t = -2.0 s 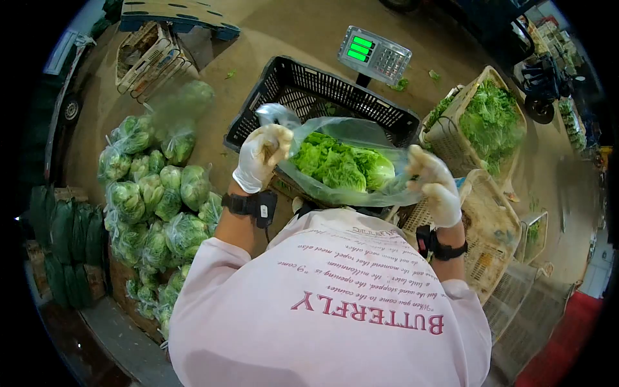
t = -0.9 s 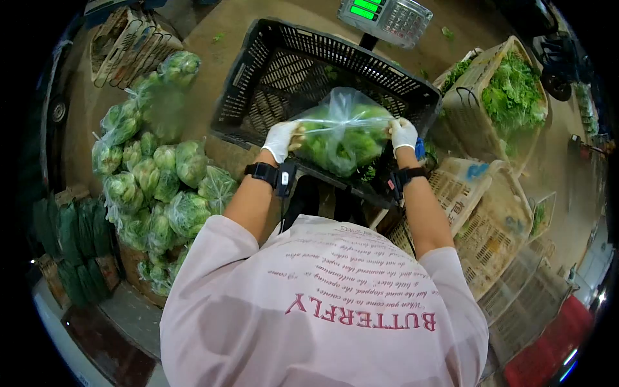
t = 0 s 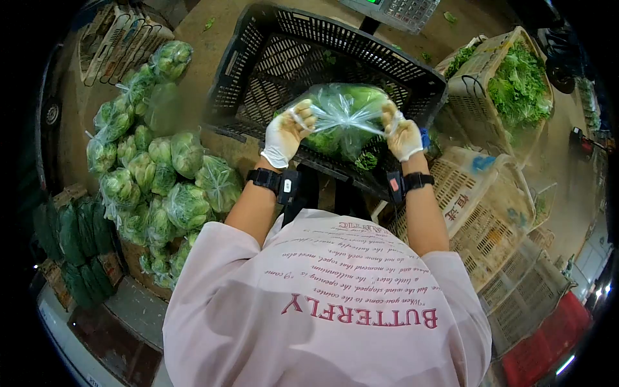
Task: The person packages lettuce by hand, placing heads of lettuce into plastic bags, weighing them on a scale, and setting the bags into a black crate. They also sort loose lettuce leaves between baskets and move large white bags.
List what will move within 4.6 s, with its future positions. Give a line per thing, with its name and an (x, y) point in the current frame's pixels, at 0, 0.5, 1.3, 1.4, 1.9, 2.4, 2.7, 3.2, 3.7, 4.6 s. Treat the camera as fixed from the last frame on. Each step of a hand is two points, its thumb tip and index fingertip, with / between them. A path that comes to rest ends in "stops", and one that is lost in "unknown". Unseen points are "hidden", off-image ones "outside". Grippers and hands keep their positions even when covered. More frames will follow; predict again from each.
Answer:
clear plastic bag of lettuce: (340, 118) (336, 114) (332, 116) (327, 119) (245, 185) (199, 315) (197, 319) (222, 345) hidden hidden
empty clear plastic bag: hidden hidden hidden hidden hidden hidden hidden hidden (337, 325) (371, 304)
left hand: (299, 114)/(308, 102) (353, 133)/(355, 123) (332, 165)/(326, 167) (341, 175)/(335, 176) (252, 249)/(237, 196) (176, 310)/(181, 304) (192, 341)/(190, 335) (217, 330)/(219, 331) (183, 258)/(187, 251) (307, 280)/(308, 275)
right hand: (394, 119)/(386, 102) (371, 121)/(367, 122) (392, 89)/(385, 89) (373, 96)/(376, 93) (264, 292)/(272, 254) (222, 289)/(218, 262) (266, 252)/(265, 242) (270, 256)/(271, 250) (318, 302)/(316, 302) (378, 299)/(382, 300)

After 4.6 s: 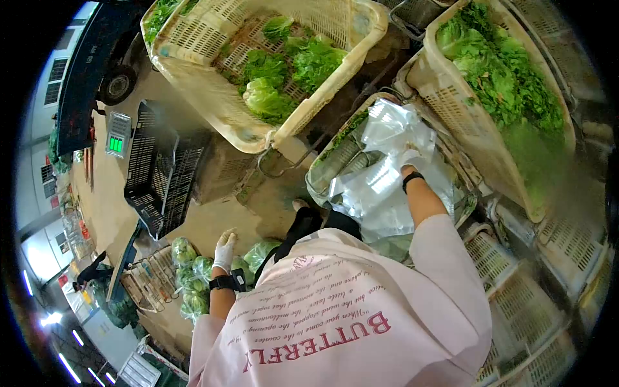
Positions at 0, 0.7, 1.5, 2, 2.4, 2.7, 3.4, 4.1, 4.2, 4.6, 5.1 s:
empty clear plastic bag: (389, 155) (390, 174) (378, 190) (336, 176) (192, 251) (172, 298) (124, 276) (123, 238) (126, 240) (146, 236) (159, 233)
left hand: (232, 231)/(235, 227) (307, 189)/(311, 183) (383, 187)/(392, 179) (260, 180)/(274, 178) (182, 248)/(185, 247) (179, 267)/(175, 264) (132, 257)/(136, 253) (130, 236)/(135, 231) (133, 240)/(137, 235) (142, 238)/(149, 234) (154, 213)/(158, 214)
right hand: (402, 141)/(409, 135) (410, 168)/(410, 168) (368, 172)/(362, 165) (415, 161)/(418, 153) (346, 159)/(345, 152) (173, 269)/(162, 264) (119, 244)/(120, 243) (139, 205)/(140, 203) (141, 209)/(144, 204) (158, 207)/(161, 204) (155, 195)/(159, 196)

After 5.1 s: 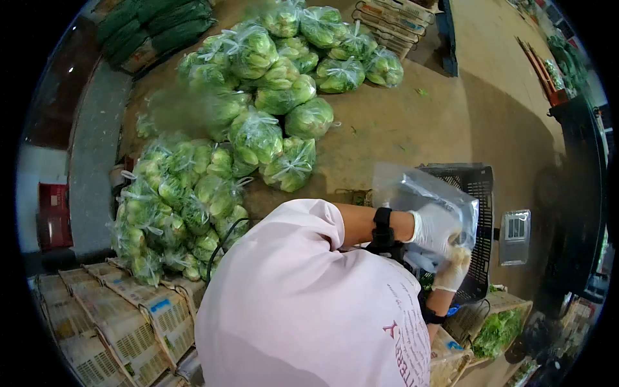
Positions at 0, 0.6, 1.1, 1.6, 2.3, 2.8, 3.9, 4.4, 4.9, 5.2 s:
empty clear plastic bag: (433, 203) (468, 233) (487, 241) (469, 246) (466, 261) (478, 302) (485, 304) (478, 290) (522, 330) (520, 337)
head of green lettuce: hidden hidden hidden hidden hidden hidden (361, 350) outside (452, 358) (426, 366)
left hand: (454, 249)/(448, 235) (448, 163)/(443, 166) (513, 214)/(507, 212) (456, 195)/(455, 200) (468, 193)/(467, 200) (504, 209)/(503, 218) (530, 284)/(523, 282) (515, 244)/(510, 246) (499, 360)/(505, 352) (496, 364)/(496, 355)
right hand: (463, 239)/(457, 233) (491, 289)/(490, 288) (481, 262)/(516, 262) (443, 311)/(448, 308) (438, 330)/(435, 325) (460, 359)/(459, 358) (369, 370)/(374, 371) outside outside/(481, 369) outside/(463, 376)

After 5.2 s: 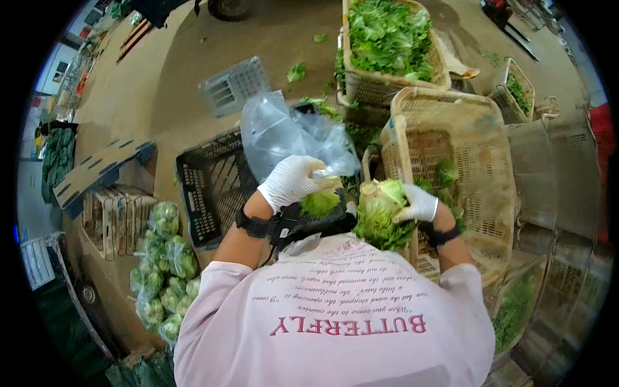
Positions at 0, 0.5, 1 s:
empty clear plastic bag: (293, 140) (330, 122) (244, 178)
head of green lettuce: (383, 211) (427, 206) (300, 205)
left hand: (336, 176)/(329, 168) (292, 77)/(303, 73) (255, 210)/(262, 204)
right hand: (393, 219)/(380, 188) (451, 200)/(432, 183) (282, 170)/(277, 186)

